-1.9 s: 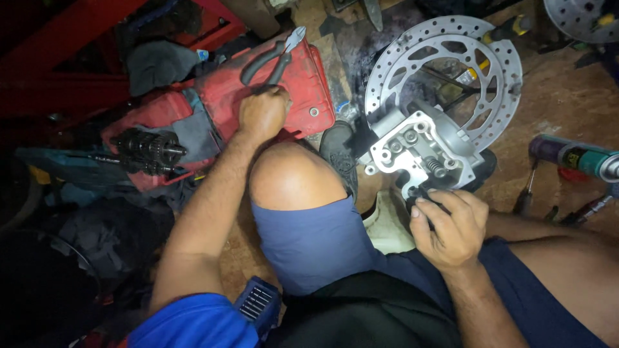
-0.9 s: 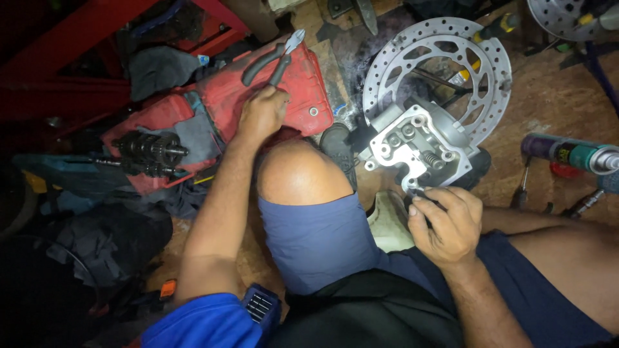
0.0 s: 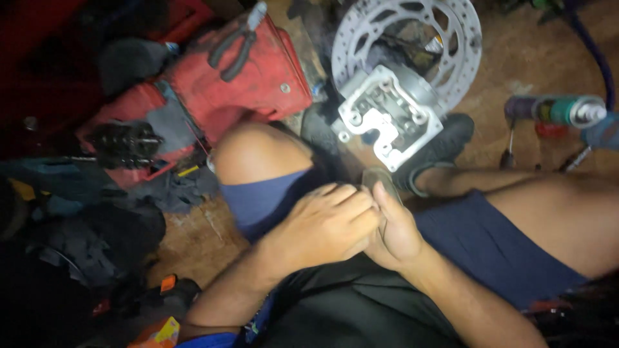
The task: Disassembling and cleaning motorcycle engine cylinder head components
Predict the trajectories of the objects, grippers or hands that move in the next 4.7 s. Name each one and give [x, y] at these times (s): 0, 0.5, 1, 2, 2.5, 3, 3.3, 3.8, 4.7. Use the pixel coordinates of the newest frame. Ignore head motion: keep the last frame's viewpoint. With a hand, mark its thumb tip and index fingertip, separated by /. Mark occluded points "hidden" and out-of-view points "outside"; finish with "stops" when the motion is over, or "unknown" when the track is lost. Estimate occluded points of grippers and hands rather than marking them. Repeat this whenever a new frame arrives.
small round valve spring retainer: [285, 88] hidden hidden [372, 214] [373, 217] [386, 220] [385, 223] [379, 222] hidden
left hand: [375, 225]/[367, 222] [305, 120]/[300, 112] [273, 85]/[281, 76] [368, 217]/[371, 204] [371, 222]/[366, 217] [388, 233]/[381, 224] [388, 236]/[382, 227] [375, 222]/[379, 212] [404, 224]/[408, 223]
right hand: [377, 187]/[344, 187] [385, 218]/[374, 193] [385, 199]/[386, 181] [407, 225]/[408, 204] [391, 225]/[396, 219] [385, 224]/[393, 220] [384, 227]/[395, 223] [452, 207]/[412, 207] [410, 216]/[407, 197]

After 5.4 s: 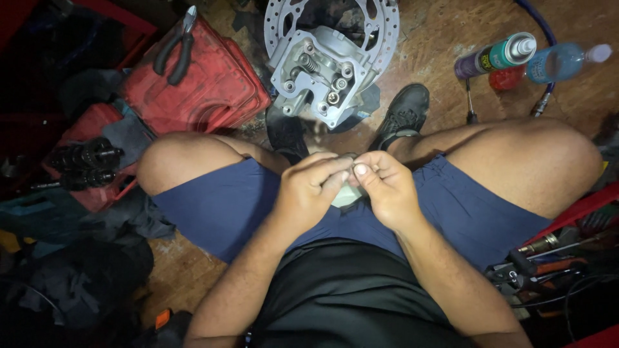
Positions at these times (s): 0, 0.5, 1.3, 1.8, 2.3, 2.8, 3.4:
silver cylinder head: [319, 77] [319, 77] [319, 77] [331, 64] [336, 65] [339, 71] [346, 76]
small round valve spring retainer: [352, 166] [340, 180] hidden hidden [353, 75] stops
left hand: [342, 171]/[351, 162] [339, 183]/[345, 166] [344, 156]/[349, 136] [337, 81]/[351, 68] [333, 90]/[354, 51] [334, 91]/[346, 38] [337, 96]/[341, 34]
right hand: [356, 167]/[354, 164] [344, 181]/[345, 178] [347, 152]/[353, 148] [361, 83]/[365, 78] [364, 80]/[363, 66] [366, 74]/[367, 59] [396, 46]/[402, 29]

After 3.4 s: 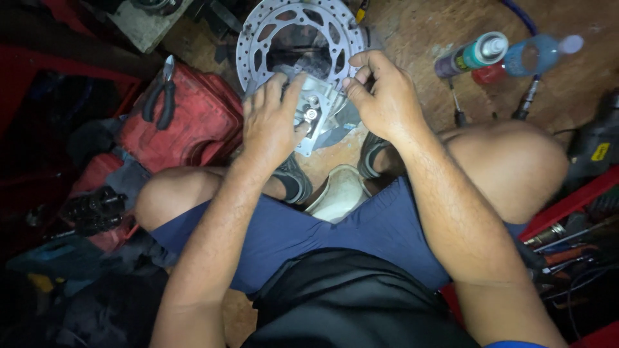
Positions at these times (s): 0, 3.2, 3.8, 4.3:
silver cylinder head: [311, 109] [298, 112] [300, 107] [299, 106]
long steel tube tool: hidden [568, 259] [385, 73] [318, 28]
left hand: [308, 128]/[300, 73] [300, 171]/[294, 159] [318, 154]/[316, 161] [285, 119]/[309, 112]
right hand: [349, 81]/[353, 64] [603, 259]/[591, 253] [368, 133]/[371, 118] [311, 78]/[329, 78]

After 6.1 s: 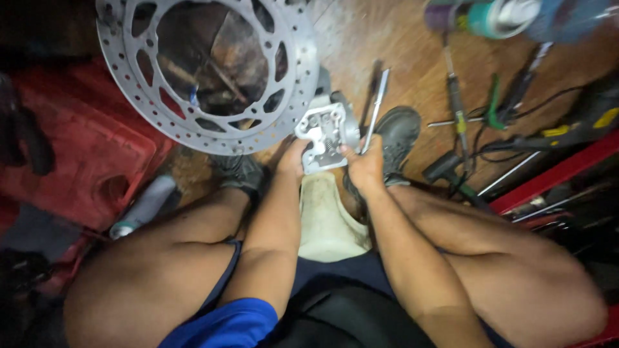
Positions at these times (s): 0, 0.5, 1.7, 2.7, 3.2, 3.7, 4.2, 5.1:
silver cylinder head: [324, 133] [330, 125] [311, 137] stops
long steel tube tool: [375, 111] [378, 102] hidden [216, 235] [465, 236] [368, 194] [341, 219] [314, 181]
gray cloth scrap: hidden hidden [138, 236] outside [372, 242] [343, 208] [341, 181] [339, 161]
left hand: [320, 136]/[316, 133] [301, 139]/[302, 143] [125, 246]/[127, 243] outside [338, 243]/[337, 230] [321, 203]/[309, 185] [313, 174]/[313, 166] [304, 159]/[306, 154]
right hand: [344, 147]/[361, 144] [348, 135]/[369, 126] [315, 112]/[316, 103] [259, 294]/[258, 290] [381, 242]/[401, 256] [356, 233]/[370, 231] [359, 247]/[357, 231] [320, 204]/[321, 191]

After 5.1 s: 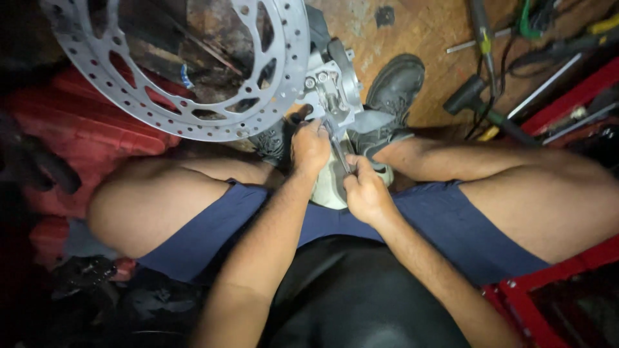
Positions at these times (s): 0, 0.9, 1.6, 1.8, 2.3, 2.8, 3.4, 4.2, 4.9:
long steel tube tool: [339, 152] [328, 149] [328, 147] [329, 148] [333, 163] [329, 147] [328, 150] [335, 146] [340, 155]
left hand: [322, 126]/[323, 118] [311, 118]/[316, 113] [322, 127]/[325, 113] [322, 127]/[324, 114] [317, 119]/[320, 114] [317, 120]/[317, 110] [325, 128]/[324, 113] [336, 125]/[328, 115] [345, 128]/[336, 119]
right hand: [349, 175]/[347, 159] [329, 188]/[334, 173] [329, 181]/[330, 168] [331, 183]/[331, 170] [340, 192]/[339, 176] [333, 181]/[332, 166] [330, 176]/[329, 164] [341, 163]/[335, 155] [350, 160]/[335, 160]

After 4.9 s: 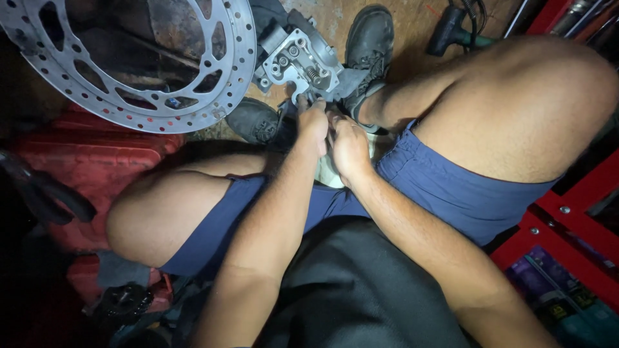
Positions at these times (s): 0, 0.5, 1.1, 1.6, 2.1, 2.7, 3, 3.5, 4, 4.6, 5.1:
long steel tube tool: [326, 121] [327, 122] [316, 115] [315, 111] [311, 104] [312, 107] [308, 108] hidden hidden hidden [315, 111]
left hand: [325, 94]/[316, 92] [320, 97]/[306, 95] [322, 100]/[313, 97] [318, 95]/[307, 93] [313, 98]/[302, 100] [316, 95]/[302, 96] [311, 98]/[300, 98] [311, 102]/[320, 116] [310, 108]/[323, 123] [309, 105]/[316, 119] [301, 98]/[294, 99]
right hand: [332, 116]/[319, 124] [337, 118]/[324, 125] [321, 126]/[317, 117] [317, 124]/[316, 111] [314, 123]/[313, 106] [319, 121]/[315, 105] [316, 123]/[310, 107] [324, 118]/[316, 98] [323, 117]/[316, 95] [326, 116]/[319, 95] [326, 128]/[320, 114]

